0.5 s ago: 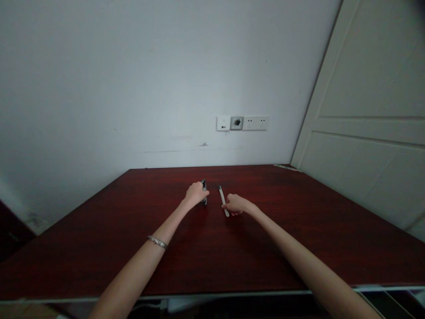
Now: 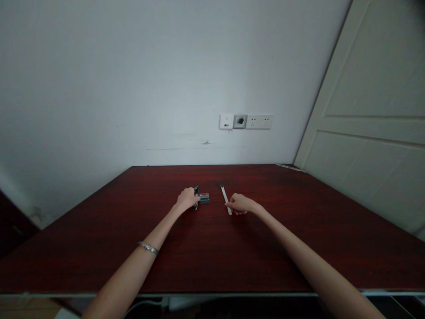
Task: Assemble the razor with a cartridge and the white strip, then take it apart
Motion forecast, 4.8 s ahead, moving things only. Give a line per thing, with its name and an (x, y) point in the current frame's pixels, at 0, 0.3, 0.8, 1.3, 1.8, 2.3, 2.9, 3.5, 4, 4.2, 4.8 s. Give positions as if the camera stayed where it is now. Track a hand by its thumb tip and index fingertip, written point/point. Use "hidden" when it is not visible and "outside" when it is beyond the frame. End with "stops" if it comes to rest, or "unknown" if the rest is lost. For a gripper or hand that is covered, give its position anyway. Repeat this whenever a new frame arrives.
silver and black razor handle: (197, 199) (201, 199) (206, 198) (204, 199) stops
clear case of razor cartridges: (205, 198) (209, 198) (214, 198) stops
green and black razor cartridge: (197, 188) (200, 187) (205, 187) (203, 187) stops
left hand: (199, 198)/(195, 199) (202, 197)/(199, 196) (208, 197)/(204, 196) (206, 197)/(202, 197) (206, 196)/(202, 196) (205, 198)/(201, 197) (194, 189)/(189, 189) (189, 191)/(182, 189) (187, 186)/(183, 184) (198, 190)/(195, 193) (204, 199)/(200, 199)
right hand: (225, 205)/(233, 213) (226, 206)/(232, 213) (226, 208)/(231, 214) (218, 202)/(215, 191) (217, 204)/(208, 187) (220, 200)/(211, 185) (238, 189)/(236, 184) stops

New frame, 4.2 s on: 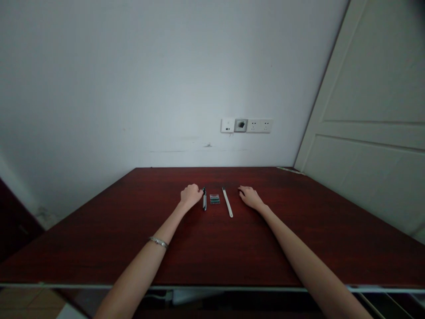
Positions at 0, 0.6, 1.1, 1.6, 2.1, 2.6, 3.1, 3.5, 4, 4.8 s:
silver and black razor handle: (205, 200) (205, 199) (214, 187) (220, 190) (227, 189) (223, 192) (222, 196) (222, 197) (221, 196) (224, 194)
green and black razor cartridge: (203, 190) (204, 189) (216, 174) (222, 177) (224, 174) (217, 177) (215, 184) (215, 185) (211, 187) (201, 194)
left hand: (201, 191)/(198, 194) (207, 199)/(203, 199) (215, 189)/(210, 189) (221, 193)/(216, 192) (210, 175)/(210, 184) (205, 166)/(217, 171) (209, 173)/(223, 177) (210, 174)/(225, 178) (209, 176)/(223, 180) (200, 179)/(207, 185)
right hand: (241, 192)/(238, 189) (240, 193)/(238, 188) (229, 182)/(226, 181) (222, 187)/(219, 187) (226, 182)/(225, 183) (220, 182)/(218, 188) (218, 184)/(218, 195) (218, 184)/(218, 195) (218, 184)/(219, 195) (222, 182)/(220, 193)

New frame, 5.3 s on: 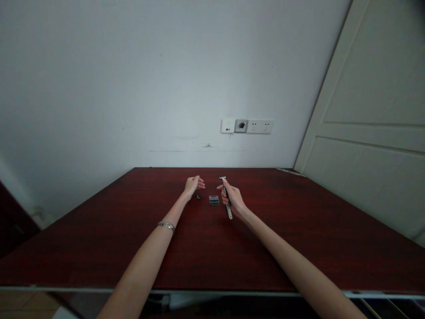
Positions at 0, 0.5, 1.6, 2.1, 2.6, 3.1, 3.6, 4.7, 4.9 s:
silver and black razor handle: (225, 191) (228, 182) (216, 184) (216, 186) (214, 185) (208, 184) stops
white toothbrush: (229, 211) (229, 211) (227, 204) (230, 203) (232, 198) (228, 173) (223, 177) stops
left hand: (200, 177)/(203, 182) (216, 188)/(216, 186) (221, 187)/(221, 186) (222, 188)/(221, 187) (220, 188)/(219, 186) (211, 189)/(211, 188) stops
right hand: (225, 181)/(219, 189) (226, 175)/(223, 174) (223, 198)/(227, 196) (227, 201)/(229, 196) (230, 197)/(230, 194) (232, 180)/(228, 173) (231, 184)/(225, 181) stops

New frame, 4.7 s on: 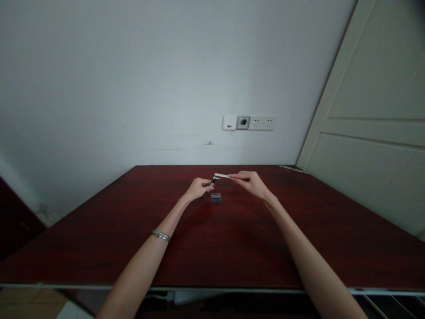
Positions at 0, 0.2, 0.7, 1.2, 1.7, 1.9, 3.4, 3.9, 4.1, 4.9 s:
right hand: (234, 181)/(227, 178) (234, 181)/(228, 178) (234, 180)/(228, 176) (234, 180)/(229, 176) (232, 181)/(226, 177) (232, 180)/(226, 176) (234, 178)/(229, 174) (235, 174)/(230, 169) (236, 173)/(231, 167) (234, 174)/(227, 169)

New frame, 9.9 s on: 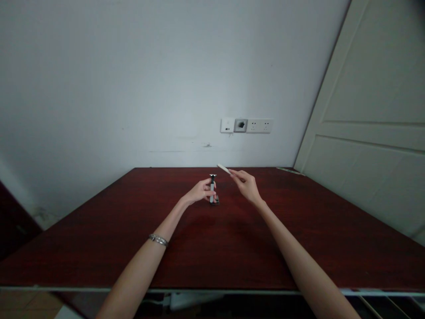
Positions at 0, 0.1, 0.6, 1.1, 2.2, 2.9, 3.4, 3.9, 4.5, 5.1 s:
silver and black razor handle: (212, 189) (211, 188) (209, 188) (209, 191) (218, 200) (215, 195) stops
white toothbrush: (229, 173) (229, 172) (224, 186) (223, 187) (222, 187) (229, 183) (231, 181) (235, 183) (228, 192) (223, 201)
left hand: (218, 194)/(215, 188) (217, 192)/(214, 187) (212, 194)/(213, 192) (212, 195)/(214, 193) (223, 199)/(224, 192) (222, 197)/(219, 192) stops
right hand: (234, 176)/(229, 170) (233, 175)/(228, 169) (230, 187)/(223, 183) (229, 188)/(221, 185) (230, 190)/(222, 184) (235, 188)/(228, 181) (234, 186)/(229, 180) (237, 187)/(233, 192) (226, 187)/(225, 195) (221, 192)/(221, 201)

